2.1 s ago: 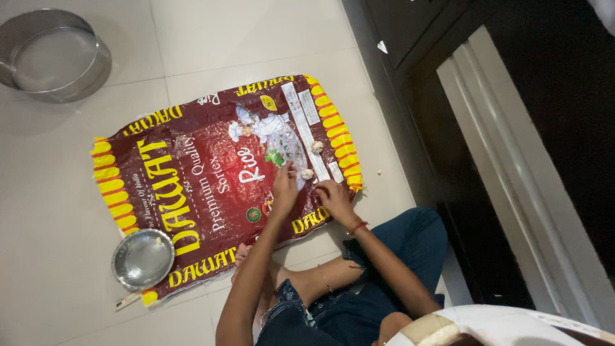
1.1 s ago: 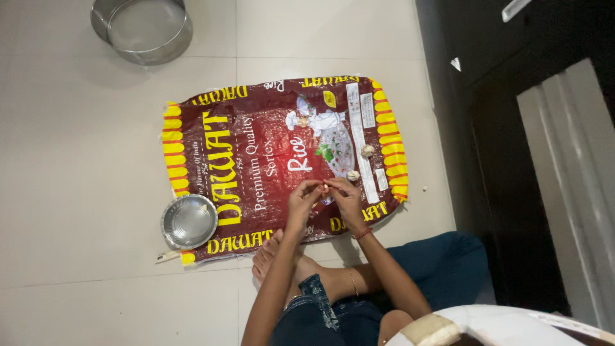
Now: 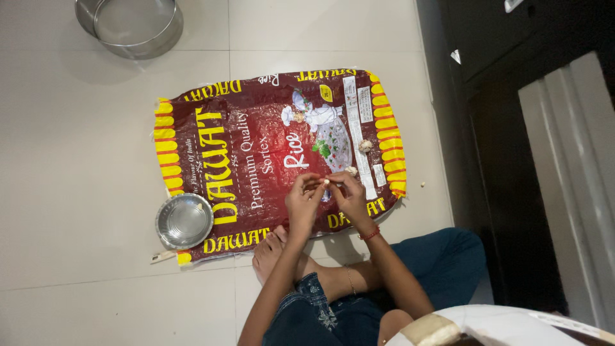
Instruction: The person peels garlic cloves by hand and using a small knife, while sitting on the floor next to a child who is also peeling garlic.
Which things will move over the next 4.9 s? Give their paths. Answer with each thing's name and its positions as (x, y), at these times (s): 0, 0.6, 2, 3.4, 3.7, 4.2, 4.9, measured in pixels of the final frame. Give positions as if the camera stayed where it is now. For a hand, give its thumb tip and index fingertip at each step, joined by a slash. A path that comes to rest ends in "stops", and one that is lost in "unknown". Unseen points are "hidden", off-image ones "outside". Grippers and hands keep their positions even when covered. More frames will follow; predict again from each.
left hand: (324, 185)/(317, 176) (322, 188)/(320, 184) (323, 194)/(322, 187) (322, 191)/(323, 189) (325, 191)/(324, 190) (327, 189)/(322, 187) (325, 186)/(321, 185)
right hand: (329, 184)/(328, 179) (330, 186)/(333, 185) (331, 187)/(330, 186) (330, 191)/(331, 188) (331, 191)/(334, 190) (333, 189)/(330, 180) (330, 184)/(327, 179)

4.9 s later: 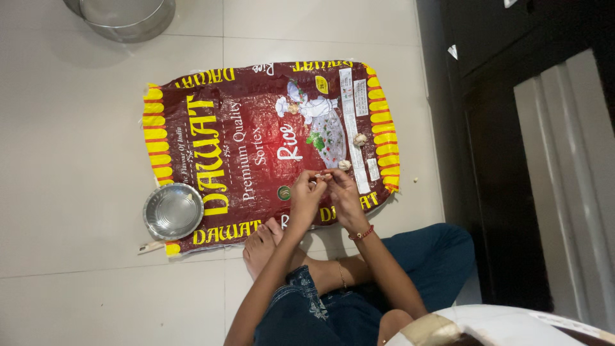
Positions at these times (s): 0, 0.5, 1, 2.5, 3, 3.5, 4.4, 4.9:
small knife with cream handle: (153, 246) (153, 246) (153, 246) (269, 202) (266, 195) stops
garlic clove: (324, 176) (332, 173) (307, 176) (326, 186) (327, 190) stops
left hand: (324, 180)/(320, 179) (315, 183)/(310, 184) (290, 193)/(288, 185) (259, 221)/(255, 216) (324, 191)/(321, 184) (322, 192)/(323, 185) (323, 196)/(321, 192) (326, 198)/(322, 197)
right hand: (329, 178)/(326, 172) (334, 176)/(330, 168) (308, 178)/(304, 171) (328, 189)/(326, 184) (329, 195)/(327, 188) (330, 196)/(330, 192) (331, 197)/(336, 195) (332, 196)/(337, 199)

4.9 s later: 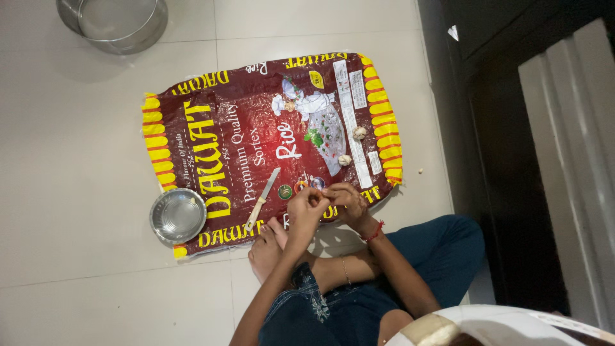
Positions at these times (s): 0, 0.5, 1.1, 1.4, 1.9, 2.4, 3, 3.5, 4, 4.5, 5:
garlic clove: (327, 193) (330, 191) (337, 182) (331, 187) (327, 187) (325, 190) (328, 189) (336, 184) (329, 186) stops
left hand: (325, 199)/(321, 198) (329, 197)/(324, 194) (320, 192)/(316, 189) (324, 193)/(323, 187) (323, 191)/(321, 185) (323, 192)/(318, 189) (324, 197)/(322, 191) (321, 195)/(320, 191) (325, 190)/(322, 188) stops
right hand: (331, 197)/(336, 200) (331, 193)/(342, 186) (337, 188)/(349, 176) (331, 192)/(342, 181) (331, 189)/(338, 183) (331, 191)/(333, 189) (331, 192)/(340, 186) (333, 189)/(347, 180) (336, 188)/(338, 186) stops

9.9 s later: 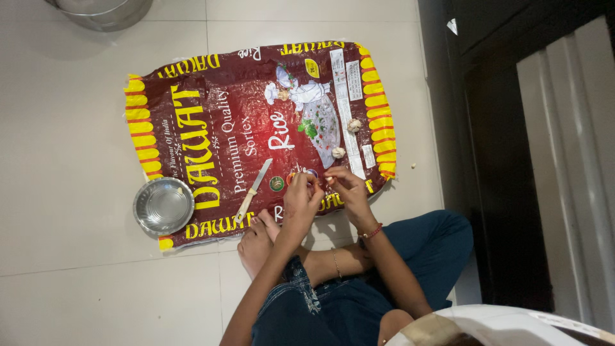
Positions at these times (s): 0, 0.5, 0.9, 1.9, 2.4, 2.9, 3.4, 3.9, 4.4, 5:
left hand: (319, 187)/(313, 182) (323, 181)/(322, 181) (318, 184)/(318, 184) (319, 186)/(319, 187) (321, 188)/(322, 191) (317, 185)/(316, 184) (315, 184)/(311, 176) (321, 186)/(318, 179) stops

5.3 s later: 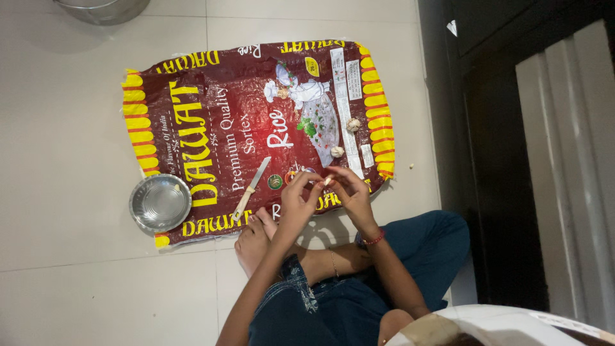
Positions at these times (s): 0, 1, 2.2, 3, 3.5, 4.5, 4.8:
left hand: (320, 183)/(319, 179) (317, 184)/(315, 180) (290, 165)/(321, 152) (313, 171)/(321, 157) (258, 176)/(279, 161) (263, 164)/(267, 164) (342, 158)/(340, 150)
right hand: (330, 183)/(329, 170) (331, 180)/(326, 177) (304, 199)/(308, 195) (334, 198)/(336, 170) (271, 224)/(271, 190) (368, 154)/(370, 150) (351, 157)/(355, 138)

